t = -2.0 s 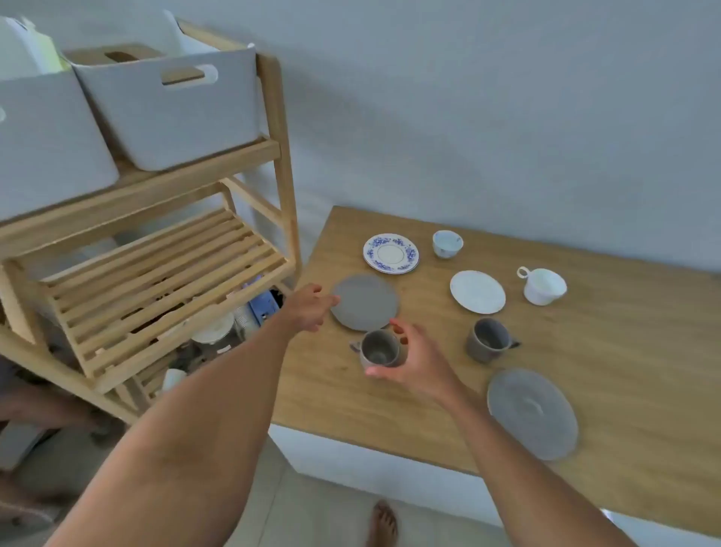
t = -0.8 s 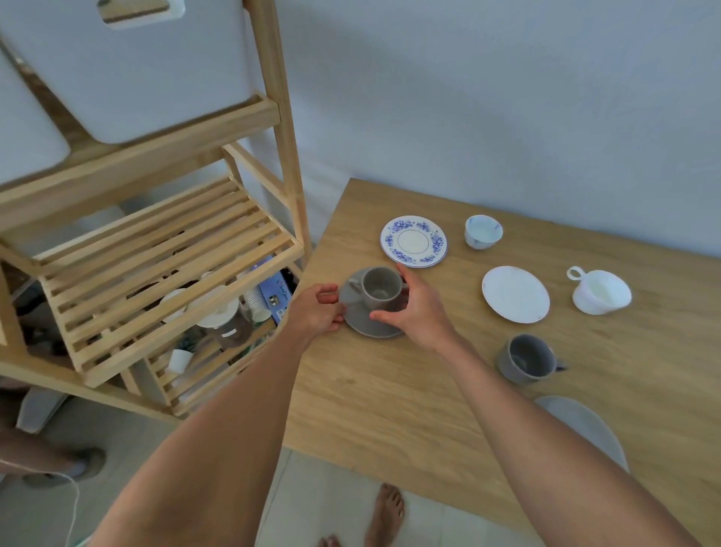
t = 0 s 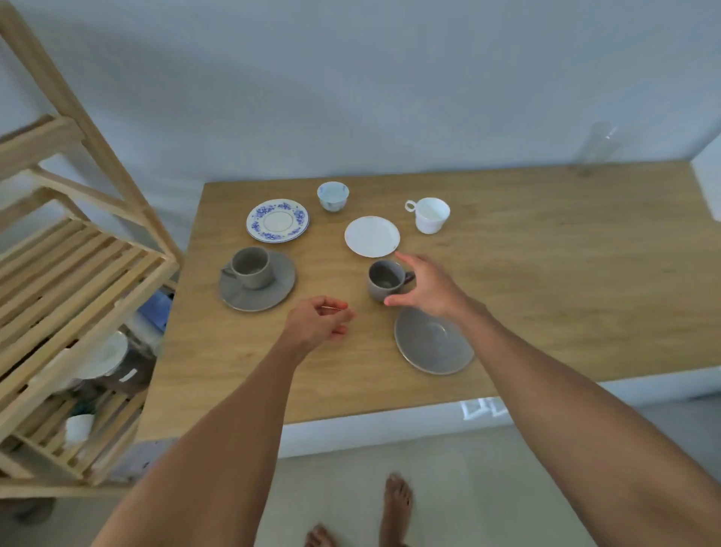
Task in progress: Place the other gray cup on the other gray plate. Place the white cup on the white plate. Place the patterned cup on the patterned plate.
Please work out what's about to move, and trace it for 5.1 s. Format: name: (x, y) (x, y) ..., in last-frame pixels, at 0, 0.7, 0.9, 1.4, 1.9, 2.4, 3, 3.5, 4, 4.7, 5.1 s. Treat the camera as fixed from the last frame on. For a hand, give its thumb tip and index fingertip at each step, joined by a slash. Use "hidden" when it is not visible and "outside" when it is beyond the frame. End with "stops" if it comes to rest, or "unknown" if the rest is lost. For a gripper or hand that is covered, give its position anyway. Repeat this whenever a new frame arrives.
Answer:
gray cup: (386, 280) (428, 281) (444, 308) (443, 323) (444, 323) (444, 323) (444, 323) (444, 323) (444, 323) hidden hidden
white cup: (430, 214) (430, 214) (430, 214) (430, 214) (430, 214) (431, 212) (380, 217) stops
blue patterned cup: (332, 196) (332, 196) (332, 196) (332, 196) (332, 196) (332, 196) (332, 196) (332, 196) (333, 194) (309, 199) (279, 214)
left hand: (353, 315)/(345, 311) (406, 336)/(401, 323) (408, 336)/(402, 321) (409, 335)/(402, 323) (375, 274)/(362, 266) (357, 239)/(348, 232) (358, 240)/(352, 233) (346, 244)/(340, 229) (268, 208)/(261, 203) (257, 229)/(252, 220) (256, 228)/(252, 219)
right hand: (386, 305)/(396, 253) (429, 300)/(438, 261) (448, 328)/(454, 285) (445, 349)/(453, 298) (441, 252)/(455, 223) (418, 222)/(441, 194) (378, 233)/(383, 200) (369, 216)/(380, 191) (328, 202)/(338, 172) (298, 208)/(307, 182) (267, 222)/(274, 195)

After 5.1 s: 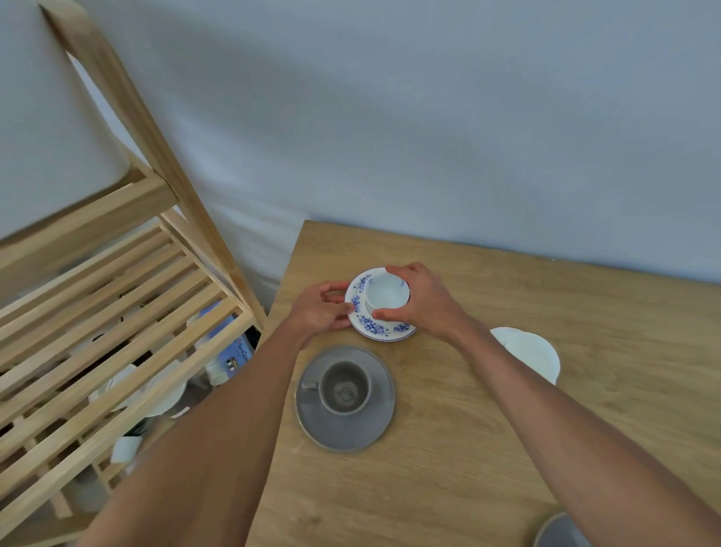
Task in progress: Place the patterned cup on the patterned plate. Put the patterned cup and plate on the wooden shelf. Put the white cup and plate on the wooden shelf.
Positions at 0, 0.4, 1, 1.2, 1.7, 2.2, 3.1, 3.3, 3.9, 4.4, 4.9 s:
white plate: (519, 355) (519, 355) (519, 355) (519, 355) (519, 355) (519, 355) (519, 355) (519, 355) (519, 355) (519, 355) (514, 369)
blue patterned cup: (386, 293) (386, 295) (356, 276) (314, 281) (129, 374) (19, 387) outside outside stops
blue patterned plate: (381, 306) (385, 305) (358, 290) (318, 296) (144, 386) (35, 394) outside outside stops
left hand: (355, 309)/(351, 290) (355, 310)/(351, 290) (325, 301)/(317, 280) (282, 315)/(271, 290) (95, 432)/(83, 405) outside outside outside (294, 325)/(297, 320) (478, 343)/(478, 330) (482, 370)/(480, 345)
right hand: (373, 317)/(388, 270) (425, 298)/(427, 291) (399, 289)/(396, 273) (362, 289)/(358, 268) (192, 365)/(184, 338) (81, 372)/(73, 354) (7, 349)/(17, 325) (37, 350)/(45, 333) (357, 296)/(350, 287) (605, 366)/(597, 352) (555, 386)/(552, 364)

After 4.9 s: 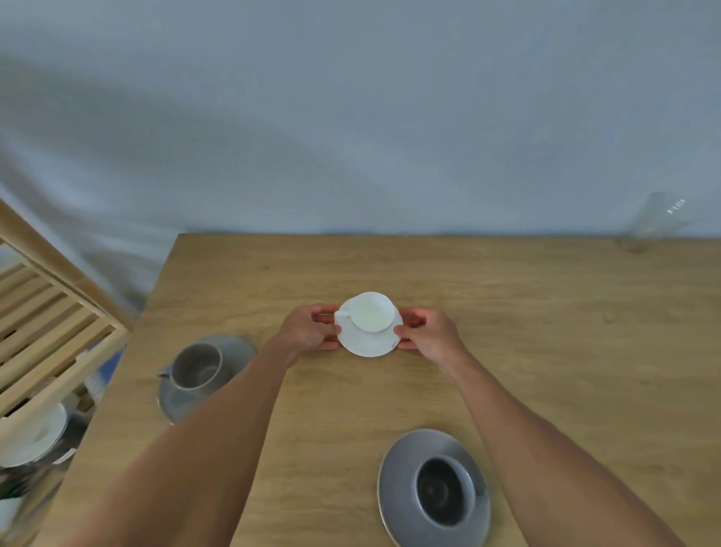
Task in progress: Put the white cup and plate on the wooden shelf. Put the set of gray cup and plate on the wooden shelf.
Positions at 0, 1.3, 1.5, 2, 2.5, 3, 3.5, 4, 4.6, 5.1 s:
gray cup: (197, 368) (197, 368) (197, 368) (197, 368) (197, 368) (197, 368) (197, 368) (197, 368) (144, 377) outside
gray plate: (203, 378) (203, 378) (203, 378) (203, 378) (203, 378) (203, 378) (203, 378) (203, 378) (172, 383) outside
white cup: (371, 312) (0, 347) outside outside outside outside stops
white plate: (368, 327) (37, 358) outside outside outside stops
left hand: (340, 333)/(340, 314) outside outside outside outside outside (21, 381)/(19, 371) (163, 400)/(152, 379) (113, 419)/(115, 396) outside
right hand: (400, 333)/(400, 317) (79, 343)/(80, 320) (21, 365)/(20, 343) (6, 327)/outside (0, 306)/outside outside (103, 309)/(94, 307) (261, 364)/(269, 351) (211, 372)/(210, 353) (18, 415)/(20, 397)

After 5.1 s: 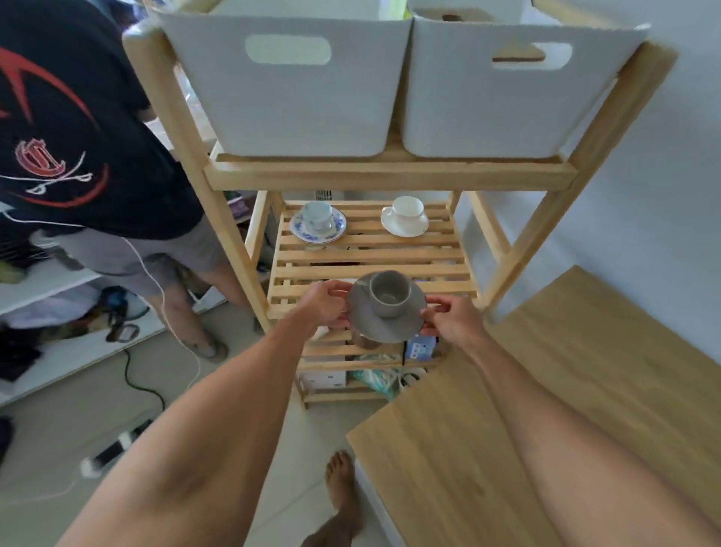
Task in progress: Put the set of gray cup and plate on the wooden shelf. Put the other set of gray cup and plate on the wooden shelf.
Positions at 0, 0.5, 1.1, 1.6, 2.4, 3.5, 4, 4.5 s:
gray cup: (389, 293) (329, 267) (320, 263) (329, 265) stops
gray cup: hidden hidden hidden hidden outside outside (493, 381) (430, 276)
gray plate: (386, 309) (331, 284) (322, 278) stops
gray plate: outside outside outside outside outside outside (480, 390) (423, 295)
left hand: (347, 308)/(353, 294) (300, 286)/(301, 269) (292, 280)/(284, 262) (343, 288)/(333, 276) outside outside (437, 376)/(455, 359) (394, 280)/(400, 267)
right hand: (423, 314)/(425, 302) (363, 280)/(362, 270) (353, 274)/(356, 264) (440, 301)/(441, 296) outside outside (526, 429)/(530, 402) (463, 292)/(457, 276)

